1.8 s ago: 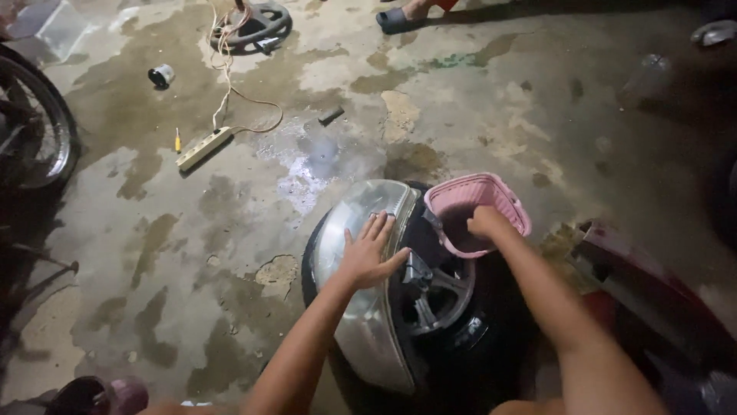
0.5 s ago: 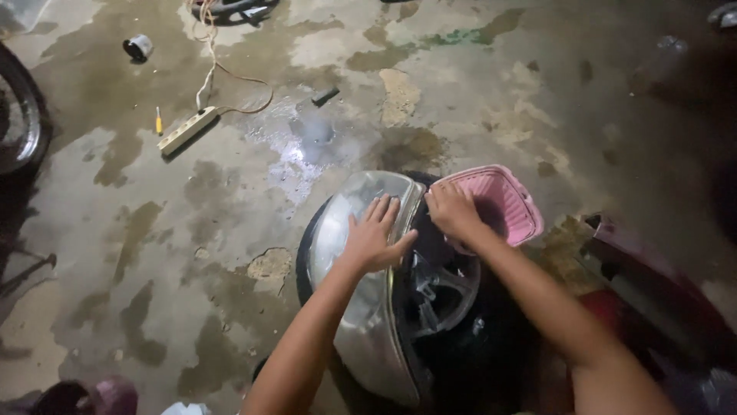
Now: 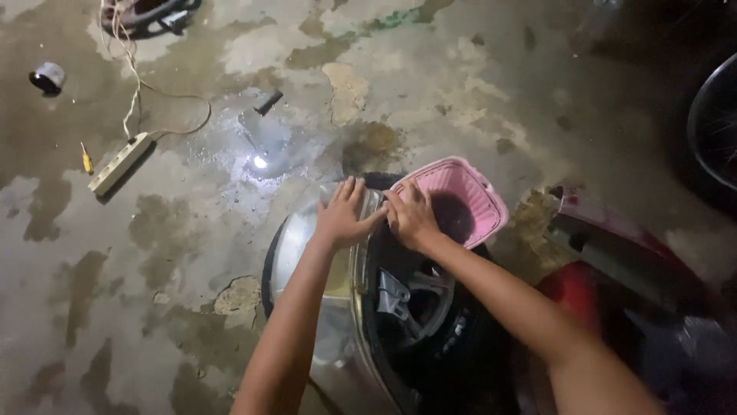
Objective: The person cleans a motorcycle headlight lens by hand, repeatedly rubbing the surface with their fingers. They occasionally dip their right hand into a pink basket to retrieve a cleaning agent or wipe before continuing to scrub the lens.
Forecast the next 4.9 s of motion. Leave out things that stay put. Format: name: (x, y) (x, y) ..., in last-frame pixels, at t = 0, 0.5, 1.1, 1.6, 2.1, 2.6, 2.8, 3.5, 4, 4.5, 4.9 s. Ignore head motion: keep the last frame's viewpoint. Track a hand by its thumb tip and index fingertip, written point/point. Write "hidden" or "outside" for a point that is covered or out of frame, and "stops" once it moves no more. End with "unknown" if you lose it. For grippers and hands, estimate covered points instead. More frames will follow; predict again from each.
clear headlight assembly: (340, 282) (331, 296) (311, 322) (313, 308) (319, 287) (320, 279) (318, 287) (320, 309) (321, 288) (333, 276) (331, 277)
small piece of sandpaper: (333, 238) (331, 264) (324, 249) (319, 253) (327, 212) (335, 201) (338, 196) (312, 236) (308, 235) (304, 234) (301, 233)
left hand: (386, 210)/(362, 181) (371, 317)/(347, 260) (357, 292)/(336, 244) (352, 295)/(332, 250) (353, 236)/(337, 207) (362, 191)/(358, 174) (356, 218)/(354, 193) (340, 261)/(328, 231) (350, 199)/(341, 182) (338, 264)/(323, 229) (327, 262)/(319, 230)
right hand: (387, 206)/(384, 193) (381, 197)/(383, 189) (431, 223)/(443, 218) (337, 233)/(349, 254) (364, 205)/(363, 189) (374, 201)/(365, 182) (369, 203)/(366, 186) (360, 210)/(362, 191) (369, 212)/(368, 197) (379, 188)/(385, 187) (363, 197)/(378, 195)

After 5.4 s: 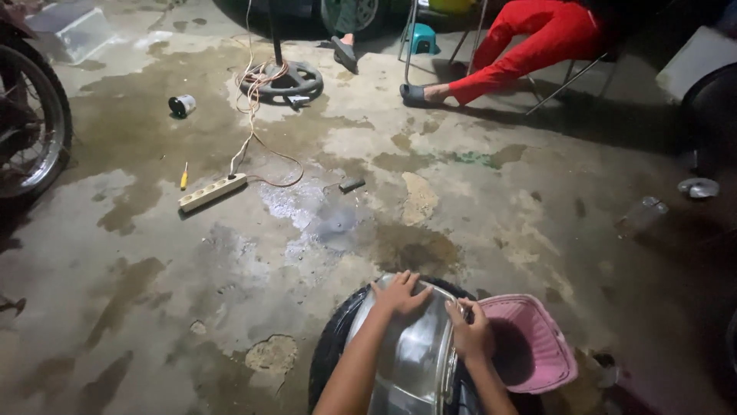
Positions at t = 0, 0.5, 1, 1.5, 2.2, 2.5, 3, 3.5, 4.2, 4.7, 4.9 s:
clear headlight assembly: (409, 371) (403, 383) (398, 387) (404, 377) (400, 380) (402, 398) (396, 378) (405, 379) (408, 405) (404, 400) (400, 390)
small piece of sandpaper: (388, 323) (385, 319) (371, 344) (366, 355) (358, 369) (354, 375) hidden hidden (350, 380) (358, 336) (375, 301)
left hand: (429, 292)/(416, 275) (413, 349)/(397, 316) (398, 378)/(383, 338) (413, 287)/(398, 278) (395, 335)/(382, 307) outside/(363, 370) (398, 308)/(386, 290) (408, 282)/(395, 272) outside/(356, 373) (378, 363)/(365, 331) (390, 312)/(381, 297)

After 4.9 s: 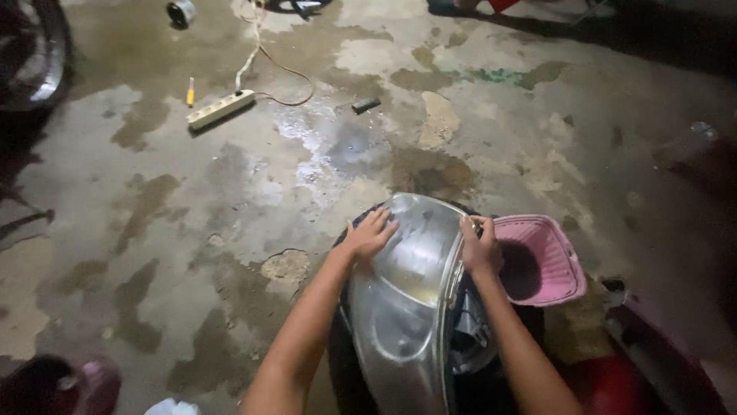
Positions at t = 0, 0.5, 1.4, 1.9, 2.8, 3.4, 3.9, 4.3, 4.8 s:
clear headlight assembly: (403, 294) (404, 292) (393, 324) (402, 328) (403, 302) (398, 307) (385, 329) (390, 332) (389, 300)
small piece of sandpaper: (383, 214) (381, 233) (375, 280) (377, 294) (390, 294) (398, 294) (412, 255) (398, 284) (425, 227)
left hand: (398, 224)/(390, 211) (416, 204)/(408, 197) (409, 320)/(389, 273) (402, 328)/(387, 287) (439, 213)/(428, 196) (417, 340)/(416, 296) (440, 290)/(426, 252) (416, 322)/(410, 282) (442, 251)/(435, 227)
right hand: (464, 218)/(471, 221) (463, 217)/(469, 221) (488, 259)/(494, 272) (453, 245)/(452, 250) (447, 227)/(453, 207) (452, 216)/(449, 204) (481, 270)/(493, 277) (421, 263)/(421, 273) (453, 245)/(454, 227)

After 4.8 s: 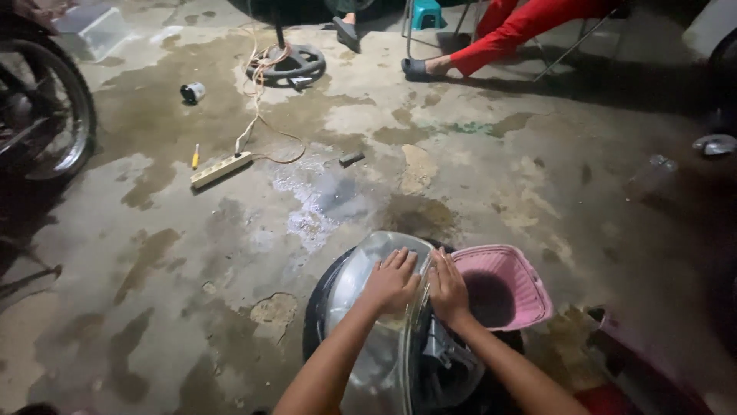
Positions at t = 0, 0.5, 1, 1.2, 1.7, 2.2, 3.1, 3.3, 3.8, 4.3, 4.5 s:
clear headlight assembly: (374, 326) (376, 327) (373, 331) (371, 330) (362, 329) (371, 336) (379, 347) (375, 350) (373, 352) (375, 347) (377, 347)
small piece of sandpaper: (404, 255) (399, 277) (392, 306) (396, 290) (391, 316) (386, 344) (374, 337) (380, 334) (377, 324) (386, 297) (376, 341)
left hand: (420, 275)/(415, 254) (430, 255)/(428, 240) (413, 356)/(411, 313) (420, 330)/(411, 291) (435, 269)/(424, 245) (410, 410)/(397, 350) (396, 394)/(388, 341) (404, 391)/(395, 338) (393, 375)/(389, 330) (407, 341)/(398, 299) (401, 403)/(391, 346)
right hand: (432, 270)/(432, 253) (438, 268)/(438, 251) (432, 266)/(433, 251) (439, 261)/(429, 251) (444, 265)/(432, 250) (441, 265)/(433, 254) (472, 297)/(463, 296) (446, 282)/(452, 289) (391, 300)/(389, 309) (408, 272)/(411, 250) (408, 273)/(411, 251)

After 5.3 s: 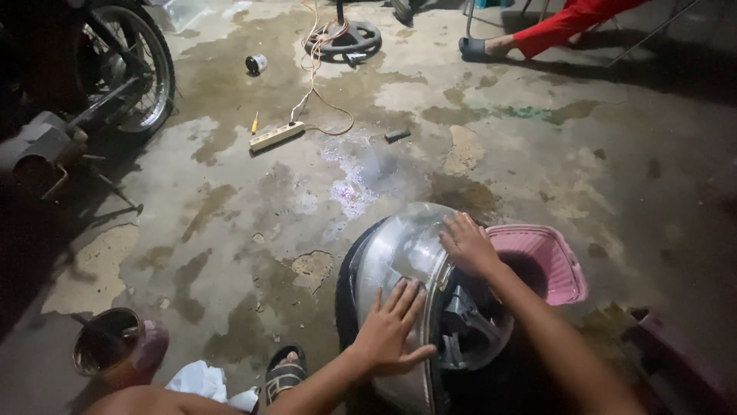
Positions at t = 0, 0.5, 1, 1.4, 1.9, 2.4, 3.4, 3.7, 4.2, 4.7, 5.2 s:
clear headlight assembly: (403, 300) (402, 295) (403, 294) (400, 289) (412, 288) (410, 289) (400, 286) (403, 287) (403, 289) (401, 293) (395, 292)
small piece of sandpaper: (410, 284) (411, 283) (427, 258) (434, 252) (430, 273) (424, 258) (440, 223) (437, 236) (443, 236) (443, 252) (437, 257)
left hand: (435, 347)/(424, 291) (428, 350)/(425, 292) (450, 313)/(440, 262) (452, 298)/(442, 255) (444, 337)/(441, 283) (444, 311)/(436, 264) (462, 254)/(450, 227) (460, 276)/(448, 240) (467, 286)/(454, 244) (457, 314)/(455, 263) (484, 242)/(472, 220)
right hand: (442, 236)/(447, 218) (442, 236)/(447, 216) (442, 234)/(447, 216) (439, 235)/(444, 218) (492, 209)/(482, 218) (513, 277)/(518, 286) (457, 238)/(460, 219) (456, 244)/(458, 222) (472, 234)/(465, 222) (478, 234)/(469, 226) (486, 232)/(478, 224)

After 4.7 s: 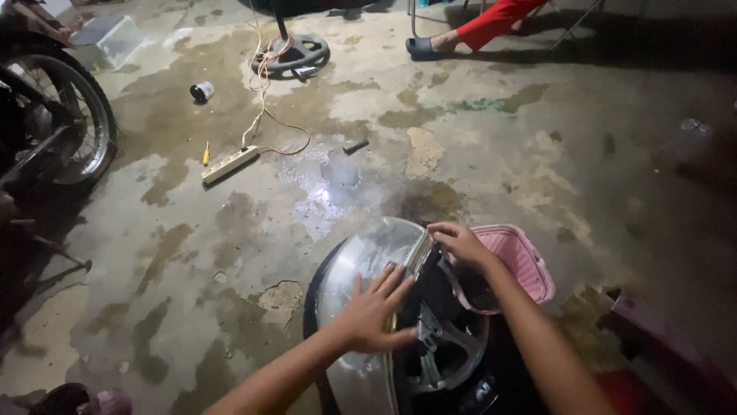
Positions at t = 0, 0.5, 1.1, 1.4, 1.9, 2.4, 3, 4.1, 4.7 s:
clear headlight assembly: (365, 316) (362, 313) (361, 304) (362, 321) (369, 313) (366, 316) (368, 309) (386, 298) (380, 317)
small piece of sandpaper: (396, 270) (389, 276) (381, 285) (388, 277) (382, 265) (371, 276) (357, 290) (390, 227) (365, 269)
left hand: (417, 336)/(411, 277) (441, 248)/(428, 226) (400, 354)/(402, 296) (404, 326)/(402, 282) (400, 311)/(396, 270) (419, 233)/(409, 216) (377, 341)/(371, 294) (411, 251)/(404, 227) (383, 313)/(380, 271)
right hand: (438, 237)/(429, 230) (448, 232)/(439, 226) (475, 265)/(480, 271) (440, 257)/(446, 271) (420, 227)/(422, 218) (427, 230)/(426, 224) (431, 232)/(426, 226) (443, 226)/(443, 231) (440, 232)/(444, 241)

